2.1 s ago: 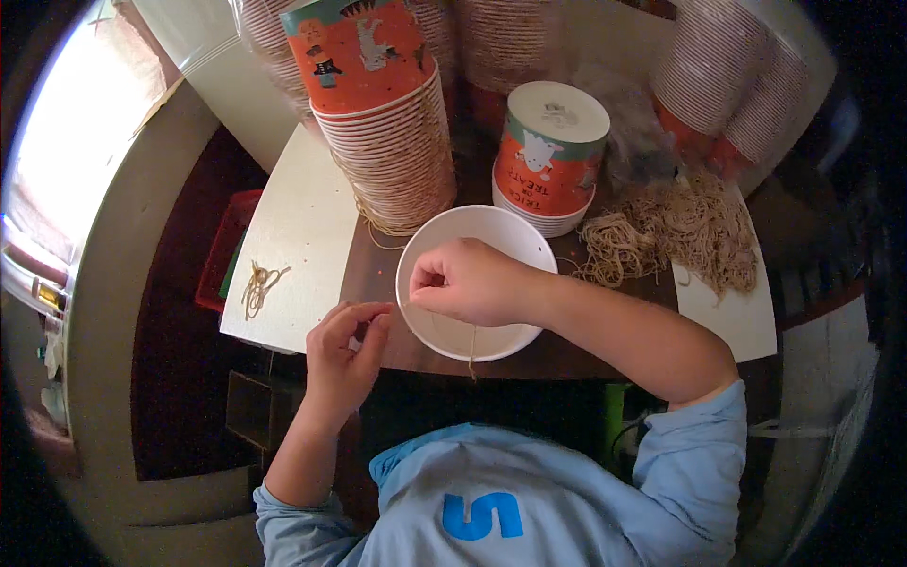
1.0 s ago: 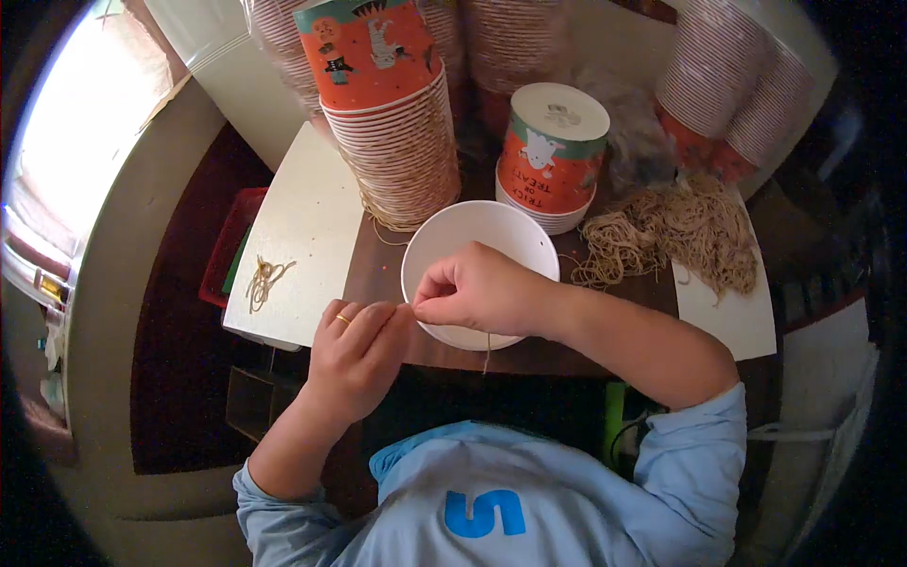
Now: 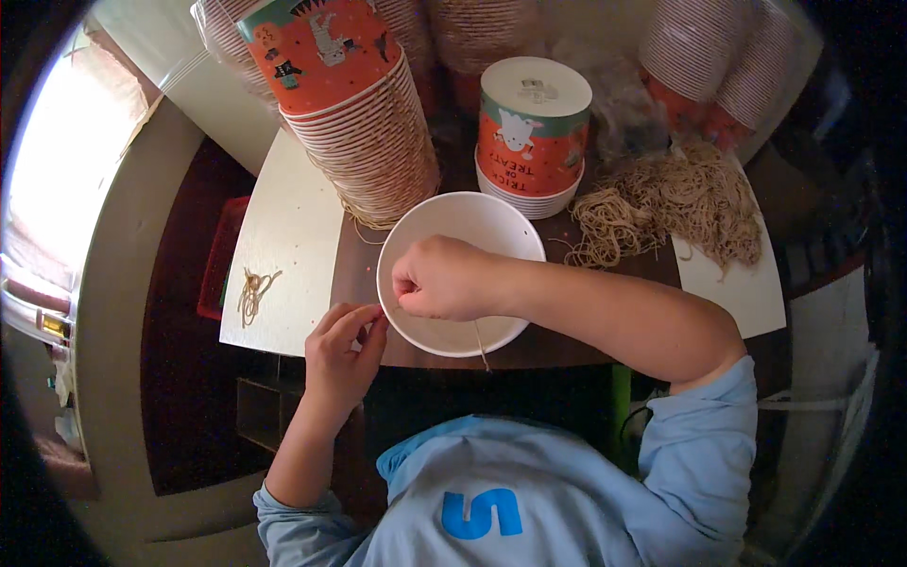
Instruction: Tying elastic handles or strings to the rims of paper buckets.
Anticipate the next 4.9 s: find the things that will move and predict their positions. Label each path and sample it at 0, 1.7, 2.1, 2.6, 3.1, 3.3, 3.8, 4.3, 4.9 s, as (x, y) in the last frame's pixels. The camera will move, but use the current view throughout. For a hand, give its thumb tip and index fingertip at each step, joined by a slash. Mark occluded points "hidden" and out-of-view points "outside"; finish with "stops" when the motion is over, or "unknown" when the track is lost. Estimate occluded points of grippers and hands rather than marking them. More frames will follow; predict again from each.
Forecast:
orange paper bucket with white interior: (462, 275) (462, 276) (460, 277) (464, 279) (453, 301) (456, 297) (442, 246) (441, 249) (437, 251)
tan elastic string: (478, 333) (474, 331) (465, 334) (449, 341) (414, 370) (404, 376) (437, 331) (445, 341) (445, 350)
left hand: (381, 322)/(378, 309) (385, 327)/(382, 312) (385, 328)/(382, 313) (384, 331)/(380, 333) (371, 385)/(373, 388) (377, 385)/(380, 388) (437, 380)/(437, 382) (454, 383)/(449, 384) (439, 383)/(425, 334)
right hand: (408, 301)/(410, 298) (405, 306)/(408, 303) (401, 310)/(404, 306) (414, 313)/(405, 285) (454, 361)/(433, 341) (447, 406)/(432, 390) (458, 342)/(459, 332) (453, 375)/(453, 366) (453, 387)/(458, 382)

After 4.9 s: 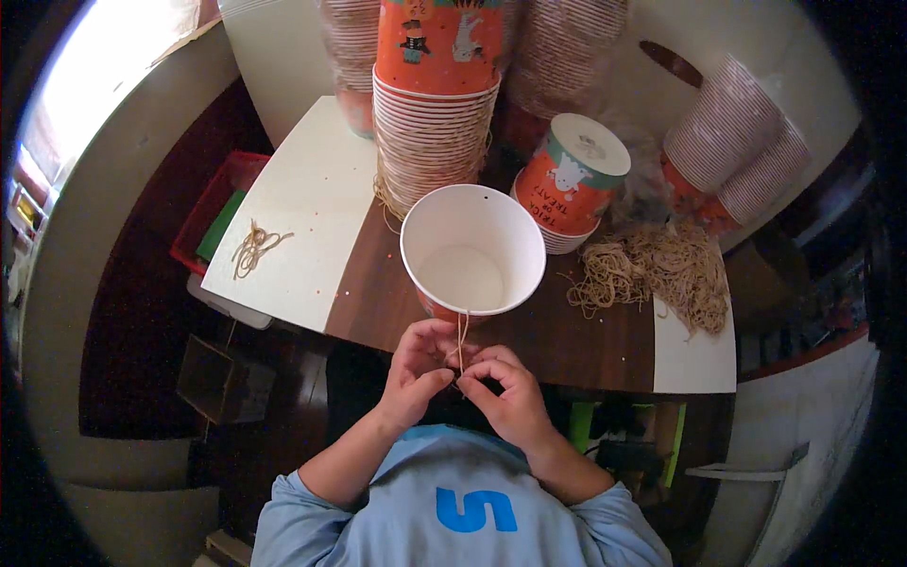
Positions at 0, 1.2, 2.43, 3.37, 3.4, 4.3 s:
tan elastic string: (462, 344) (447, 337) stops
left hand: (450, 375)/(448, 326) (441, 346)/(445, 349) (445, 356)/(437, 348) (440, 349)/(439, 337) (439, 348)/(439, 337) (431, 351)/(431, 350)
right hand: (462, 382)/(467, 377) (456, 336)/(439, 332) (459, 338)/(446, 333) (460, 337)/(449, 332) (459, 337)/(449, 333) (450, 340)/(440, 337)

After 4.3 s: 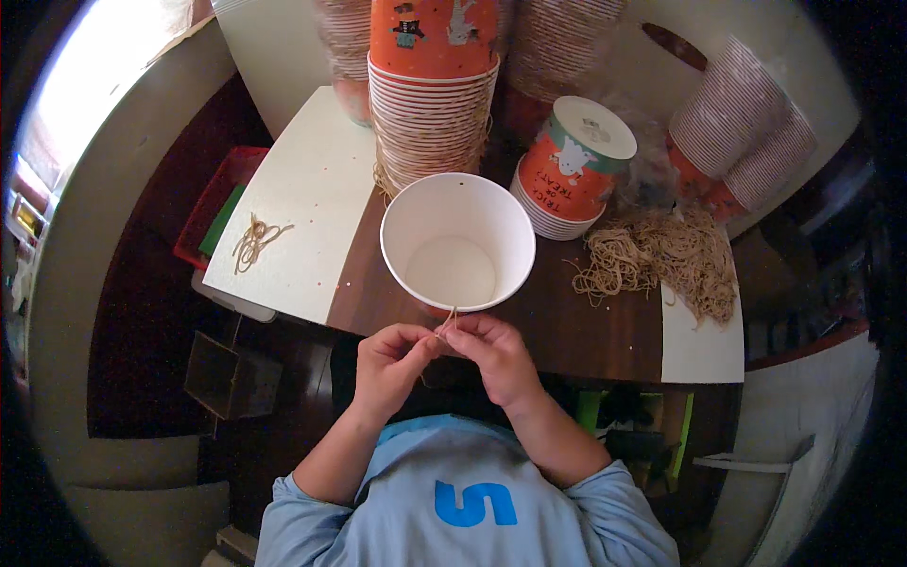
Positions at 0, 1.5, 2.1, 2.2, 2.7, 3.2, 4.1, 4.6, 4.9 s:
orange paper bucket with white interior: (456, 245) (450, 247) (449, 247) (449, 246) (449, 247) (448, 250) (483, 258) (529, 261) (529, 261)
tan elastic string: (448, 326) (449, 329) (452, 331) (452, 331) (456, 334) (449, 347) (471, 358) (524, 351) (467, 353)
left hand: (433, 341)/(434, 340) (446, 337)/(451, 319) (434, 332)/(444, 332) (434, 333)/(445, 332) (445, 346)/(451, 347) (439, 390)/(442, 385) (385, 419)/(400, 409) (421, 391)/(433, 402) (416, 363)/(448, 383)
right hand: (453, 330)/(443, 328) (459, 334)/(458, 331) (469, 328)/(468, 330) (469, 329)/(468, 330) (473, 323)/(476, 320) (462, 377)/(450, 356) (553, 306)/(545, 294) (443, 419)/(434, 348) (474, 354)/(470, 353)

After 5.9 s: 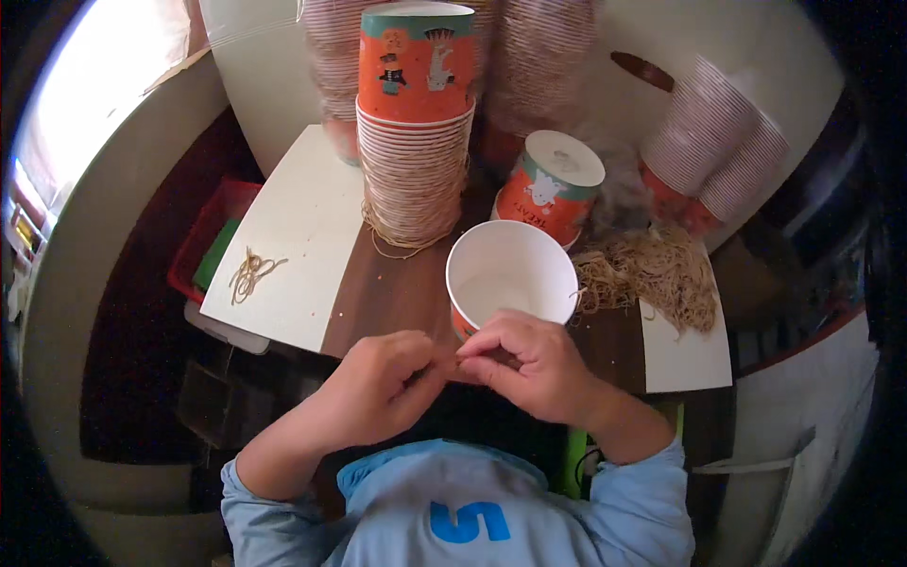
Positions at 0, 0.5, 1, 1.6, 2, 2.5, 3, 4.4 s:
orange paper bucket with white interior: (510, 282) (507, 284) (505, 286) (507, 292) (507, 305) (503, 316) (496, 328) (501, 327)
tan elastic string: (461, 360) (519, 320) (519, 319) (528, 328) (447, 340) (473, 375) (470, 365) (473, 373)
left hand: (442, 375)/(448, 369) (432, 270)/(434, 258) (435, 269)/(437, 258) (437, 282)/(439, 272) (429, 360)/(430, 365) (453, 382)/(458, 369) (444, 388)/(438, 384) (449, 387)/(445, 384)
right hand: (464, 366)/(465, 349) (471, 263)/(473, 264) (465, 258)/(467, 260) (453, 275)/(452, 274) (482, 381)/(475, 340) (493, 400)/(490, 382) (491, 359)/(498, 347) (479, 385)/(481, 372)

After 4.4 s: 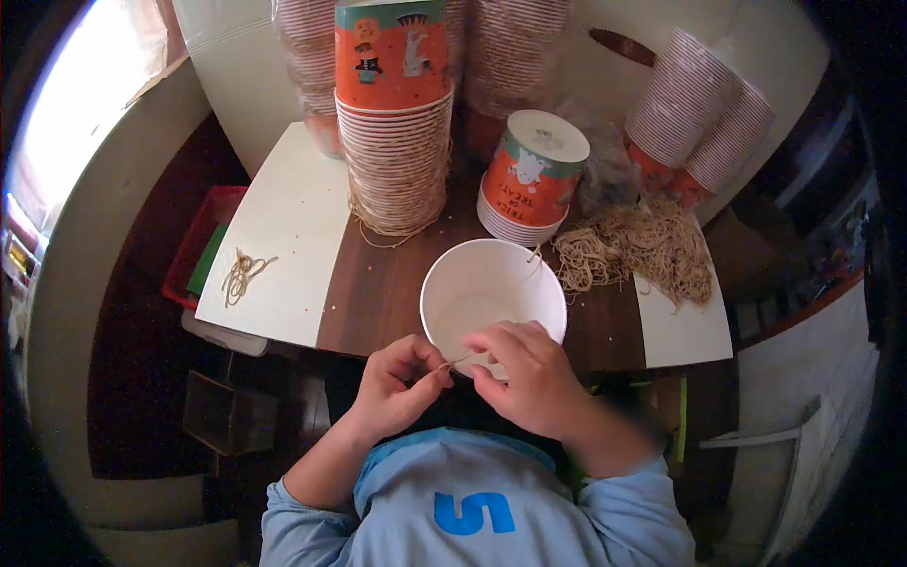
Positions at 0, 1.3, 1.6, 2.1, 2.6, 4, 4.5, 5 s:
orange paper bucket with white interior: (493, 309) (490, 311) (491, 309) (484, 290) (473, 281) stops
tan elastic string: (468, 357) (458, 383) (460, 383) (460, 358) (454, 348) (452, 349) (449, 345) (451, 341)
left hand: (444, 373)/(440, 371) (450, 385)/(444, 370) (437, 380)/(438, 368) (436, 378)/(429, 365) (430, 380)/(417, 366) (428, 374)/(429, 367) (428, 372)/(429, 367) (424, 353)/(425, 348)
right hand: (474, 369)/(475, 355) (470, 407)/(477, 398) (467, 404)/(473, 396) (459, 376)/(455, 363) (446, 369)/(433, 368) (456, 362)/(440, 367) (455, 346)/(436, 346) (460, 358)/(450, 359)

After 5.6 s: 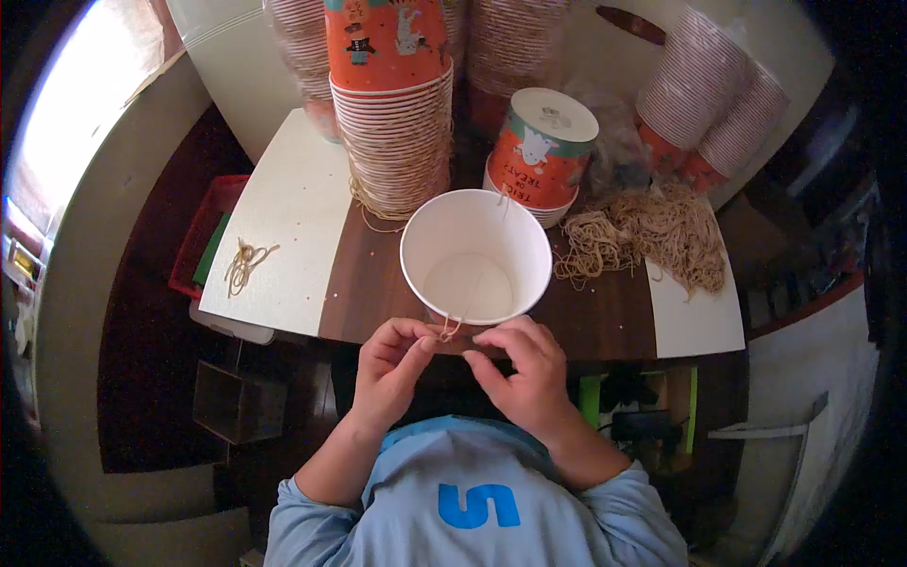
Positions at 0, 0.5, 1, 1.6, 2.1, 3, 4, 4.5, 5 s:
orange paper bucket with white interior: (475, 261) (466, 256) (466, 253) (468, 252) (469, 251) (463, 254) (460, 255) (468, 269) (478, 282)
tan elastic string: (453, 326) (448, 322) (449, 319) (450, 319) (453, 320) (453, 322) (447, 312) (454, 275) (453, 266)
left hand: (429, 340)/(432, 337) (426, 339)/(430, 332) (428, 333)/(432, 325) (429, 336)/(429, 327) (433, 340)/(434, 332) (433, 332)/(430, 325) (424, 325)/(430, 303) (453, 275)/(453, 255) (457, 283)/(455, 270)
right hand: (472, 355)/(481, 341) (448, 341)/(456, 331) (450, 341)/(459, 329) (446, 345)/(454, 333) (444, 343)/(453, 330) (476, 355)/(482, 354) (469, 309)/(452, 287) (472, 263)/(480, 256) (463, 265)/(483, 264)

